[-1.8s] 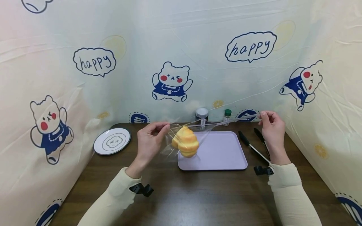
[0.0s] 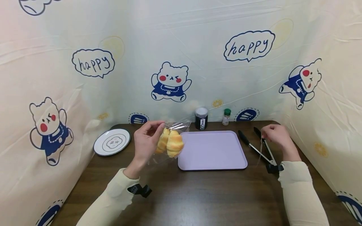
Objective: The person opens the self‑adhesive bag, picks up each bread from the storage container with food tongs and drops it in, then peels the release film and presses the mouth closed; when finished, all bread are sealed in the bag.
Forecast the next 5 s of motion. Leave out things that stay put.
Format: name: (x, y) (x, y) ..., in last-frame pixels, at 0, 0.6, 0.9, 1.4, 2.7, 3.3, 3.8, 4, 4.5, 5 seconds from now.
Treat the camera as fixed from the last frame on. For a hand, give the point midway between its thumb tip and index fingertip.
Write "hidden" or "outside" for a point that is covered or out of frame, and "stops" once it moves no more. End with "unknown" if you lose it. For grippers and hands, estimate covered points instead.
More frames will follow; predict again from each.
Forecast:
clear plastic bag with bread: (170, 143) (170, 144) (170, 144) (172, 145) (179, 147) (185, 144) (185, 144) (188, 144) (191, 142) (192, 145)
thin release film strip: (261, 149) (253, 156) (253, 156) (253, 151) (253, 151) (253, 151) (253, 151) (253, 151) hidden hidden
left hand: (159, 124) (158, 124) (159, 124) (160, 125) (168, 127) (167, 126) (167, 128) (167, 130) stops
right hand: (258, 131) (254, 142) (256, 141) (250, 133) (195, 138) (199, 135) (197, 135) (201, 134) (206, 131) (208, 130)

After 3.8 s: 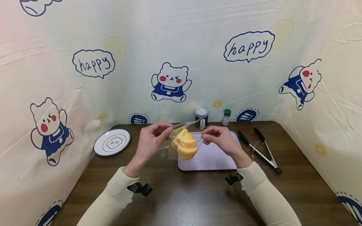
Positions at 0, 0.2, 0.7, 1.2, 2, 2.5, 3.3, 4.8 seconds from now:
clear plastic bag with bread: (185, 144) (188, 145) (191, 142) (192, 146) (192, 146) (192, 144) (201, 148) (205, 146)
left hand: (167, 128) (167, 130) (167, 131) (165, 131) (165, 137) (167, 138) (184, 133) (185, 142)
right hand: (197, 135) (201, 134) (206, 132) (208, 131) (209, 133) (208, 134) (201, 134) (205, 132)

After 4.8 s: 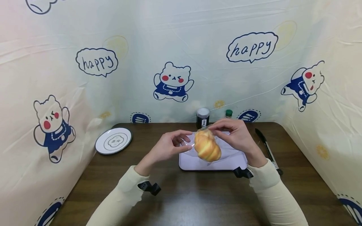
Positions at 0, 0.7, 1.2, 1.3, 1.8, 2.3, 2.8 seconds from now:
clear plastic bag with bread: (207, 146) (209, 143) (202, 143) (200, 144) (186, 149) (168, 156) (163, 156)
left hand: (187, 141) (182, 142) (174, 137) (174, 137) (166, 133) (153, 136) (145, 138)
right hand: (207, 132) (213, 127) (210, 128) (209, 129) (198, 134) stops

